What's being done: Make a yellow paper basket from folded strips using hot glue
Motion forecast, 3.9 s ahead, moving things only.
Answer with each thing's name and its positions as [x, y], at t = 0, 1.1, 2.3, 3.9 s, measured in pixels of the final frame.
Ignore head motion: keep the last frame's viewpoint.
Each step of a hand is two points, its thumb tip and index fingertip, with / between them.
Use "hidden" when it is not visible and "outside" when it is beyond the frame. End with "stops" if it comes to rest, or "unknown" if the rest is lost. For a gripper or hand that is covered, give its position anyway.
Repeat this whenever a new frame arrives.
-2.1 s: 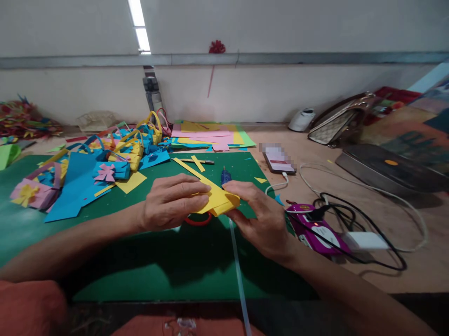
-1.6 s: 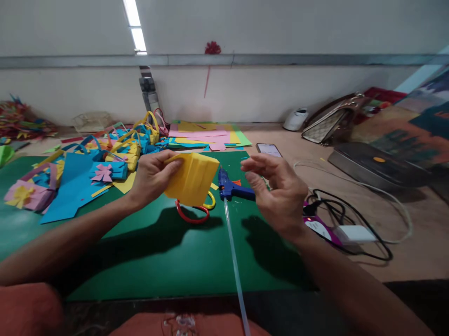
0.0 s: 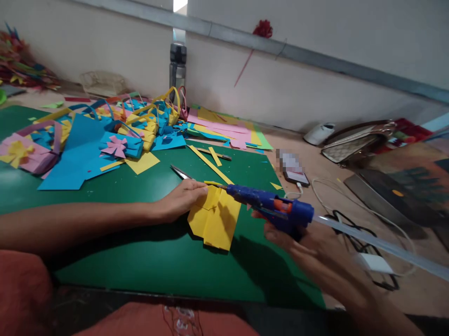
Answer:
blue hot glue gun: [274, 206] [255, 208] [252, 212] hidden
right hand: [263, 223]/[262, 223] [254, 223]/[247, 207] [260, 224]/[247, 196] unknown

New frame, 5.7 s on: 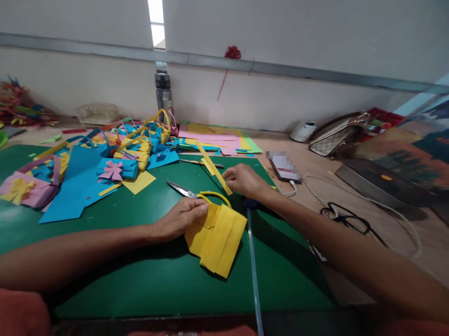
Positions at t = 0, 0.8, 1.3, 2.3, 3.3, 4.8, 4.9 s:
folded yellow paper basket body: [216, 237] [223, 244] [217, 266] [218, 258] [216, 259] [217, 253] [218, 253]
long yellow paper strip: [214, 168] [231, 159] [254, 179] [273, 174] [253, 177] [259, 171] [258, 171]
left hand: [212, 207]/[211, 218] [216, 212]/[221, 222] [218, 225]/[223, 238] [217, 220]/[217, 231] [218, 221]/[216, 234] [218, 215]/[222, 227] [218, 215]/[221, 227]
right hand: [226, 184]/[220, 183] [224, 203]/[221, 188] [234, 206]/[226, 198] [229, 200]/[234, 205] [226, 199]/[232, 197] [224, 201]/[228, 209] [225, 202]/[228, 210]

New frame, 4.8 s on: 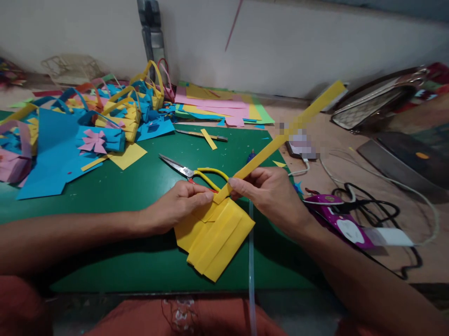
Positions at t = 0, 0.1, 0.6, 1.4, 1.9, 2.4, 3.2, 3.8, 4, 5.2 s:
folded yellow paper basket body: [214, 235] [215, 236] [214, 238] [216, 238] [219, 238] [219, 223] [218, 223] [218, 220] [218, 221] [215, 213]
long yellow paper strip: [281, 140] [279, 140] [280, 140] [275, 145] [309, 140] [324, 132] [301, 138] [296, 138] [297, 140] [304, 135]
left hand: [218, 195]/[221, 207] [218, 195]/[220, 208] [220, 204]/[221, 210] [221, 206]/[220, 215] [230, 208]/[227, 182] [209, 159]/[205, 168] [225, 167]/[216, 167] [215, 149]/[205, 157] [211, 145]/[200, 163] [222, 142]/[213, 156]
right hand: [226, 180]/[230, 189] [227, 181]/[231, 190] [225, 182]/[228, 190] [223, 193]/[221, 196] [231, 196]/[231, 207] [235, 185]/[234, 196] [234, 185]/[228, 189] [233, 184]/[231, 188] [233, 184]/[230, 188] [232, 178]/[232, 185]

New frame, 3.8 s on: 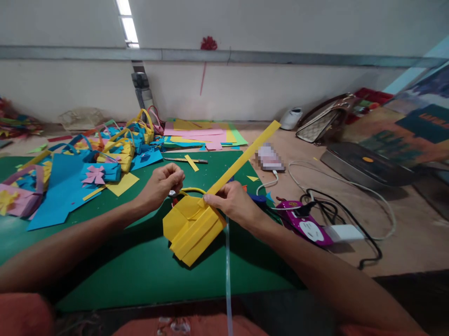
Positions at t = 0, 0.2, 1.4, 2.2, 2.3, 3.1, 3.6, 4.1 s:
folded yellow paper basket body: [193, 230] [193, 230] [189, 223] [191, 213] [190, 216] [191, 222] stops
long yellow paper strip: [242, 160] [242, 161] [242, 158] [243, 148] [243, 148] [245, 148] [246, 149] [249, 149]
left hand: [187, 172]/[181, 179] [185, 169]/[178, 184] [190, 167]/[185, 178] [181, 155]/[174, 174] [181, 154]/[172, 176] [204, 200]/[201, 200] [197, 204]/[201, 198] [199, 205]/[202, 200]
right hand: [203, 198]/[203, 202] [203, 198]/[202, 202] [200, 193]/[202, 199] [201, 186]/[206, 195] [201, 187]/[203, 195] [201, 190]/[202, 198] stops

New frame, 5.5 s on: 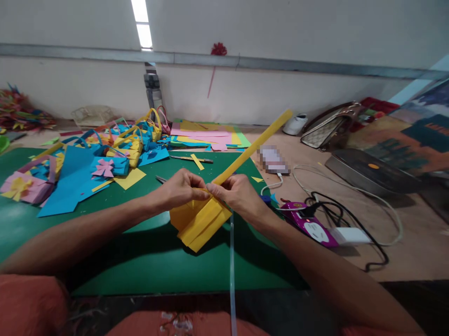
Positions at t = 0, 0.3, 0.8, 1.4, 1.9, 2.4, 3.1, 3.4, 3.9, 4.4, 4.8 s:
folded yellow paper basket body: [199, 220] [200, 223] [201, 222] [201, 222] [202, 220] [202, 213] [202, 214] [202, 214] [206, 212] [209, 214] [207, 216]
long yellow paper strip: [251, 149] [251, 150] [252, 150] [252, 148] [252, 148] [256, 145] [255, 145] [246, 150] [232, 158] [223, 158] [220, 158]
left hand: [209, 195]/[203, 199] [210, 196]/[206, 200] [213, 196]/[204, 199] [212, 198]/[206, 200] [213, 193]/[210, 195] [201, 160]/[193, 180] [211, 196]/[207, 195] [212, 193]/[207, 194] [214, 194]/[212, 191] stops

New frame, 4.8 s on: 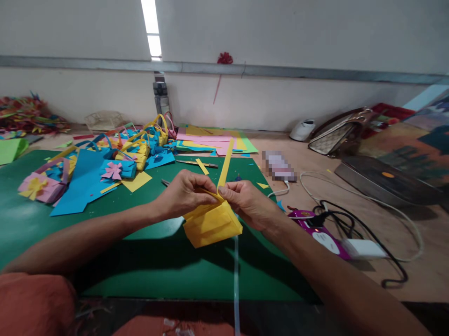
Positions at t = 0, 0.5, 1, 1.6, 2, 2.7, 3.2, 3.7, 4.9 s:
folded yellow paper basket body: [212, 222] [210, 222] [209, 220] [207, 214] [205, 218] [202, 224] [204, 211] [215, 190] [226, 223]
long yellow paper strip: [226, 164] [223, 165] [216, 171] [189, 192] [168, 217] hidden hidden hidden [199, 169]
left hand: [220, 201]/[217, 199] [218, 200]/[216, 199] [219, 198]/[211, 198] [214, 193]/[208, 195] [212, 195]/[206, 199] [213, 202]/[207, 206] [206, 184]/[210, 191] [219, 191]/[211, 179] [217, 227]/[215, 235]
right hand: [216, 188]/[218, 197] [215, 189]/[218, 199] [216, 193]/[218, 201] [216, 184]/[221, 196] [219, 188]/[217, 197] [213, 200]/[213, 208] [222, 190]/[222, 199] [233, 183]/[228, 190] [213, 207]/[218, 216]

